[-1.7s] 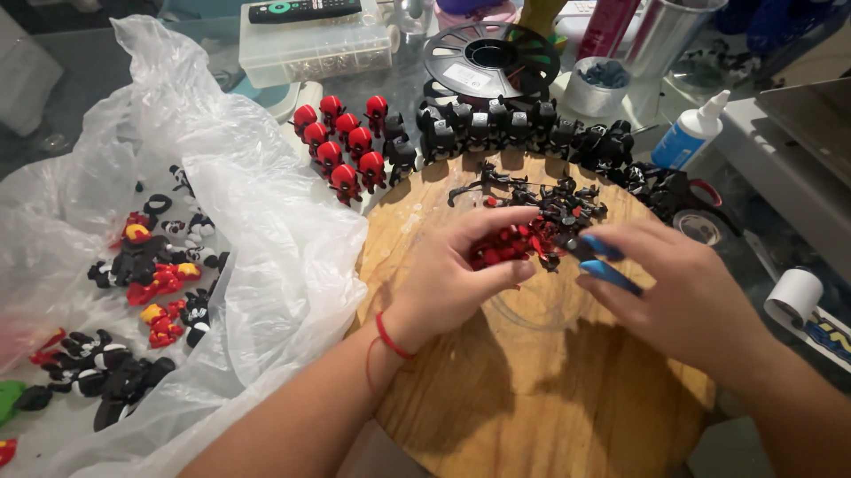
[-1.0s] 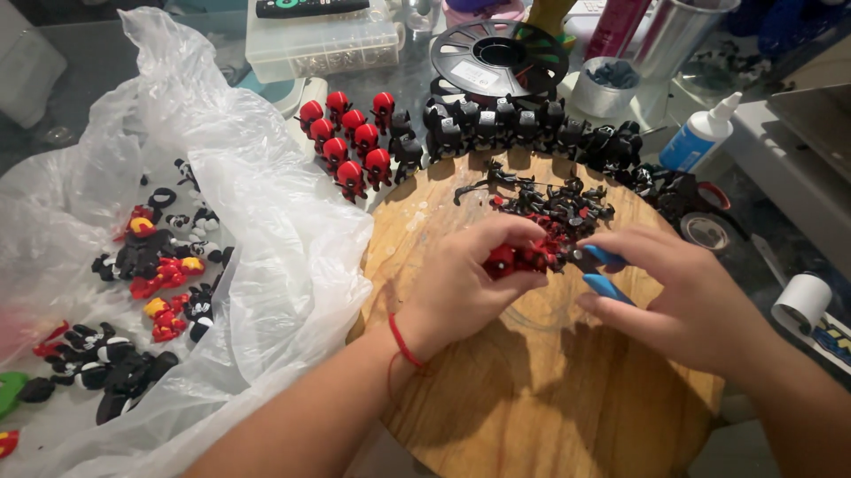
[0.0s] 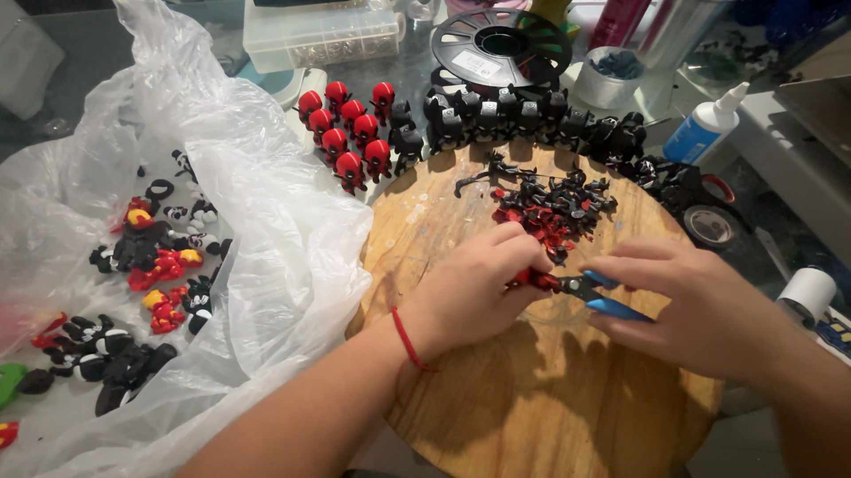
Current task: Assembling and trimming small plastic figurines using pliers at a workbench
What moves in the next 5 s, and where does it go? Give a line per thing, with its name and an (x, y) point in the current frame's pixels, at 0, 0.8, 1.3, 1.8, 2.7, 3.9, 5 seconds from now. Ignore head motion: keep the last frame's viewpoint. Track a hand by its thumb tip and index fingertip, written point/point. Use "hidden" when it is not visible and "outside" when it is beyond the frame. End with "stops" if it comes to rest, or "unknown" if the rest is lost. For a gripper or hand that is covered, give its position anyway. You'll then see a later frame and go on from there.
red and black figurine: (535, 279) (540, 288) (540, 286) (541, 298) (527, 316) (524, 276) (523, 285)
blue-handled cutting pliers: (600, 292) (599, 299) (601, 297) (601, 307) (605, 317) (608, 305) (599, 314)
left hand: (535, 286)/(541, 273) (536, 296)/(535, 285) (535, 297)/(538, 281) (538, 303)/(531, 291) (543, 350)/(543, 325) (539, 296)/(540, 278) (539, 305)/(539, 289)
right hand: (592, 321)/(577, 275) (591, 330)/(567, 276) (593, 328)/(568, 276) (597, 335)/(574, 290) (593, 334)/(577, 295) (591, 316)/(591, 253) (581, 327)/(586, 271)

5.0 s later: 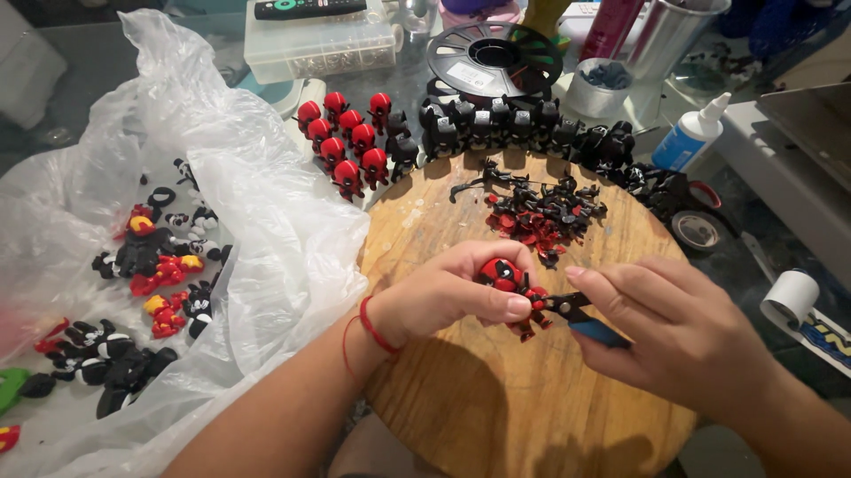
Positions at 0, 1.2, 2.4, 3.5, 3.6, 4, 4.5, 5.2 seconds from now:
red and black figurine: (513, 288) (510, 270) (529, 241) (578, 262) (576, 260) (581, 264) stops
blue-handled cutting pliers: (585, 316) (641, 259) (619, 258) (557, 354) stops
left hand: (528, 307)/(528, 292) (520, 286)/(544, 216) (535, 279)/(524, 225) (549, 272)/(555, 246) (550, 274)/(553, 244) (560, 273)/(557, 256) (563, 288)/(569, 254) (560, 285)/(569, 256)
right hand: (570, 329)/(574, 275) (618, 262)/(600, 224) (590, 280)/(581, 259) (593, 256)/(578, 249) (591, 254)/(577, 247) (574, 279)/(564, 265) (581, 270)/(572, 277) (582, 275)/(569, 268)

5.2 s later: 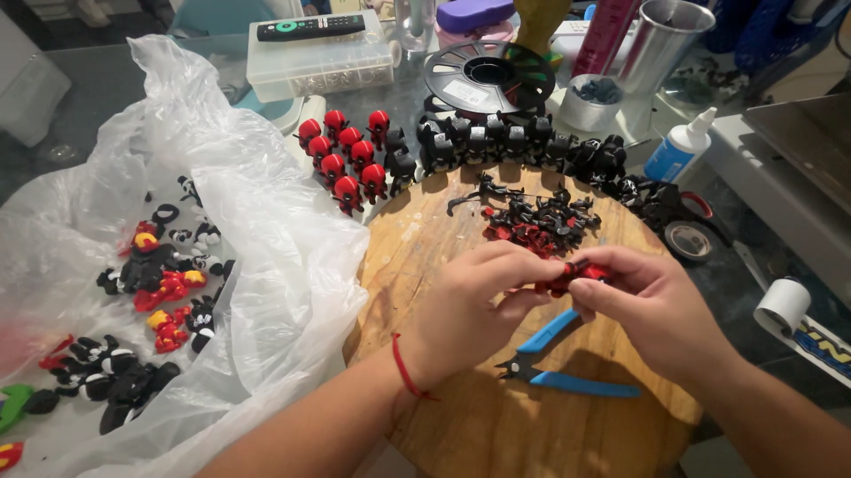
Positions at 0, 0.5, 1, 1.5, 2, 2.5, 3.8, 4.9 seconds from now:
red and black figurine: (572, 276) (569, 271) (561, 260) (559, 259) (561, 256) (562, 257) (558, 266) (574, 274)
left hand: (553, 295)/(560, 267) (551, 295)/(548, 265) (543, 284)/(537, 251) (545, 285)/(532, 264) (532, 269)/(537, 262) (539, 276)/(541, 259) (530, 273)/(526, 268) (560, 308)/(552, 246)
right hand: (575, 284)/(562, 278) (576, 286)/(564, 251) (581, 275)/(571, 245) (583, 268)/(569, 244) (582, 265)/(566, 244) (581, 266)/(565, 247) (565, 290)/(572, 267) (587, 291)/(572, 250)

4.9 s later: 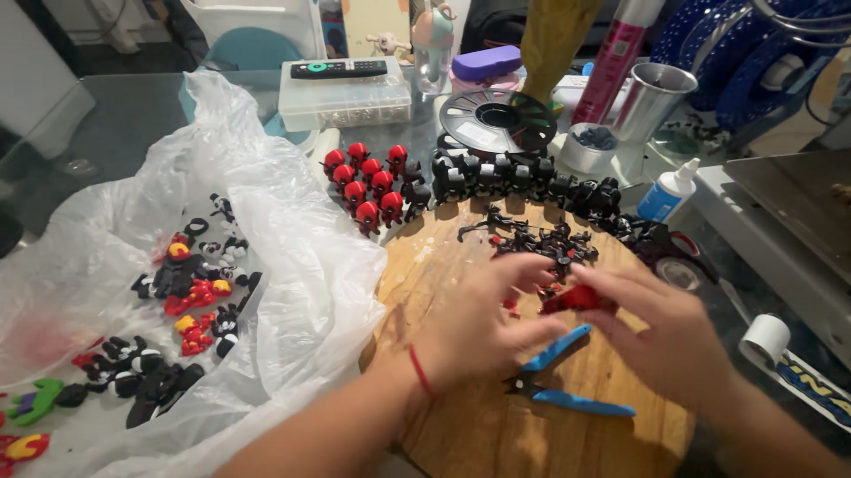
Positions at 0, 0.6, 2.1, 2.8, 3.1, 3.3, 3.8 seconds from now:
red and black figurine: (574, 299) (409, 163) (377, 142) stops
white plastic bag holding figurines: (206, 295) (206, 295) (206, 295) (206, 295) (128, 372) (115, 372) (44, 425)
left hand: (563, 328)/(555, 272) (418, 155)/(432, 166) (381, 138)/(374, 131) (194, 243)/(186, 267) (46, 296)/(20, 224) (45, 271)/(34, 252) outside
right hand: (586, 314)/(574, 276) (574, 292)/(567, 265) (577, 288)/(569, 271) (592, 273)/(585, 262) (593, 268)/(586, 257) (593, 268)/(584, 256) (597, 253)/(589, 244)

